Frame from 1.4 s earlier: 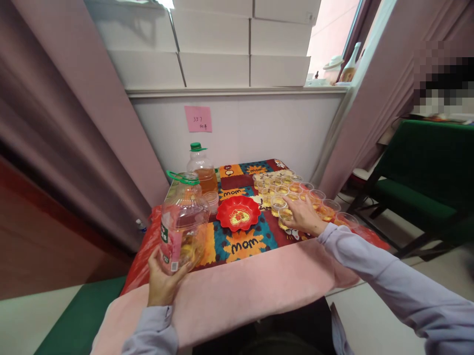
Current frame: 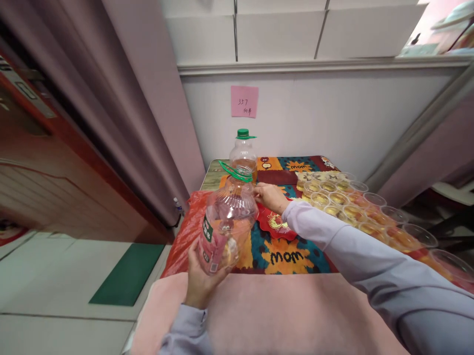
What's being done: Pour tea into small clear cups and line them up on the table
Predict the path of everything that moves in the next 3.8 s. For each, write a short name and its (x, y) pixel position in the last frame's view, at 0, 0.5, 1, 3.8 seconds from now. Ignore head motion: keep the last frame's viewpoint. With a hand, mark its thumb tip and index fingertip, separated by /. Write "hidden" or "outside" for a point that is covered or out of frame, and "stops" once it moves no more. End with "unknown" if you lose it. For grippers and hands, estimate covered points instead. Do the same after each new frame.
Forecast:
large clear bottle with pink label: (228, 223) (227, 221) (227, 219) (243, 220)
small clear plastic cup: (253, 192) (282, 196) (287, 213) (297, 212)
right hand: (254, 198)/(253, 198) (286, 200)/(284, 203) (292, 216)/(291, 203) (279, 237)/(269, 213)

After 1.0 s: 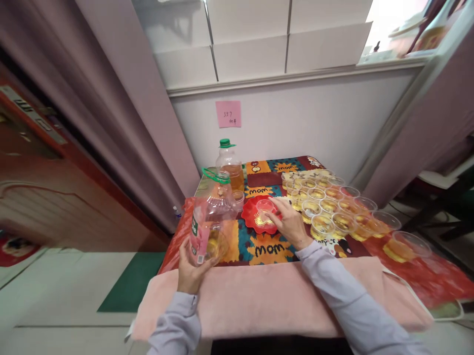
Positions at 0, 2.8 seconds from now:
large clear bottle with pink label: (212, 219) (221, 217)
left hand: (215, 256)/(193, 238) (207, 236)/(194, 209)
right hand: (268, 212)/(268, 201) (252, 230)/(250, 212)

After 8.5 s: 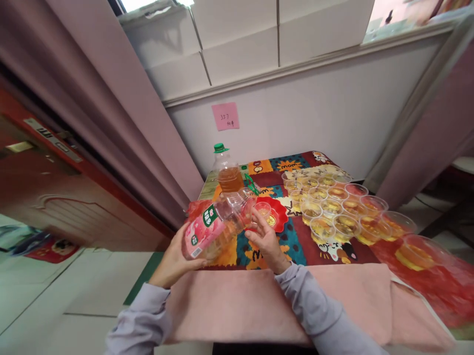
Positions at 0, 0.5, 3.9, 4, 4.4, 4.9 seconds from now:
large clear bottle with pink label: (217, 223) (206, 227) (202, 226) (202, 225) (202, 226) hidden
small clear plastic cup: hidden (226, 205) (231, 198) (231, 200) (230, 192) (256, 209)
left hand: (208, 257)/(192, 222) (207, 258)/(188, 239) stops
right hand: (244, 232)/(250, 209) (248, 212)/(247, 192) (236, 199)/(235, 201) (237, 201)/(235, 203) (231, 194)/(234, 194) (260, 211)/(261, 212)

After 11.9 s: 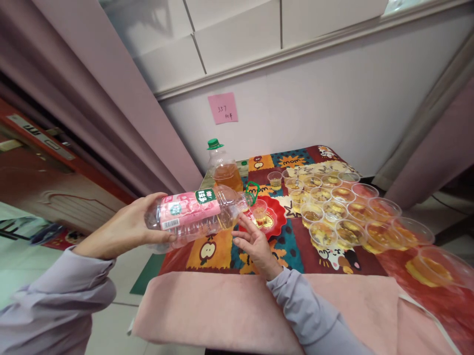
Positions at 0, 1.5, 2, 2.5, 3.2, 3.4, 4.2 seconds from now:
large clear bottle with pink label: (196, 216) (205, 223) (189, 221) stops
small clear plastic cup: (259, 212) (259, 212) (259, 212) (257, 211) (255, 181) (257, 182) hidden
small clear plastic cup: hidden hidden (236, 204) (236, 204) (236, 204) (236, 204) (244, 195)
left hand: (176, 231)/(171, 197) (194, 256)/(180, 227) (197, 252)/(184, 242) (200, 254)/(186, 240) (200, 251)/(183, 238) (199, 249)/(185, 238) (197, 252)/(181, 241)
right hand: (233, 240)/(239, 213) (236, 235)/(241, 211) (249, 207)/(251, 195) (254, 220)/(247, 204) (252, 185)/(252, 182) (253, 183)/(256, 182) (234, 202)/(238, 189)

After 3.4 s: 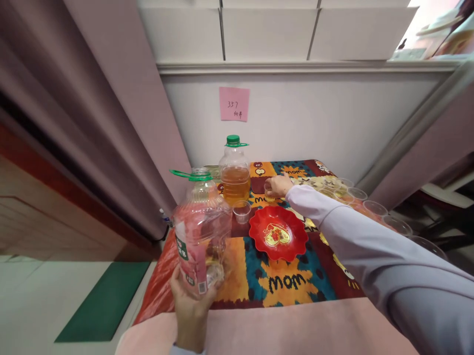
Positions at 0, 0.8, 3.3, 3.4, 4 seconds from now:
large clear bottle with pink label: (202, 235) (203, 234) (236, 237) stops
small clear plastic cup: (270, 189) hidden (297, 194) stops
small clear plastic cup: (241, 212) (257, 204) (293, 226) stops
left hand: (217, 277)/(188, 259) (215, 282)/(183, 264) (228, 256)/(206, 214) (227, 253)/(205, 211) (229, 248)/(203, 207)
right hand: (267, 190)/(269, 190) (255, 211)/(258, 196) (275, 248)/(265, 230) stops

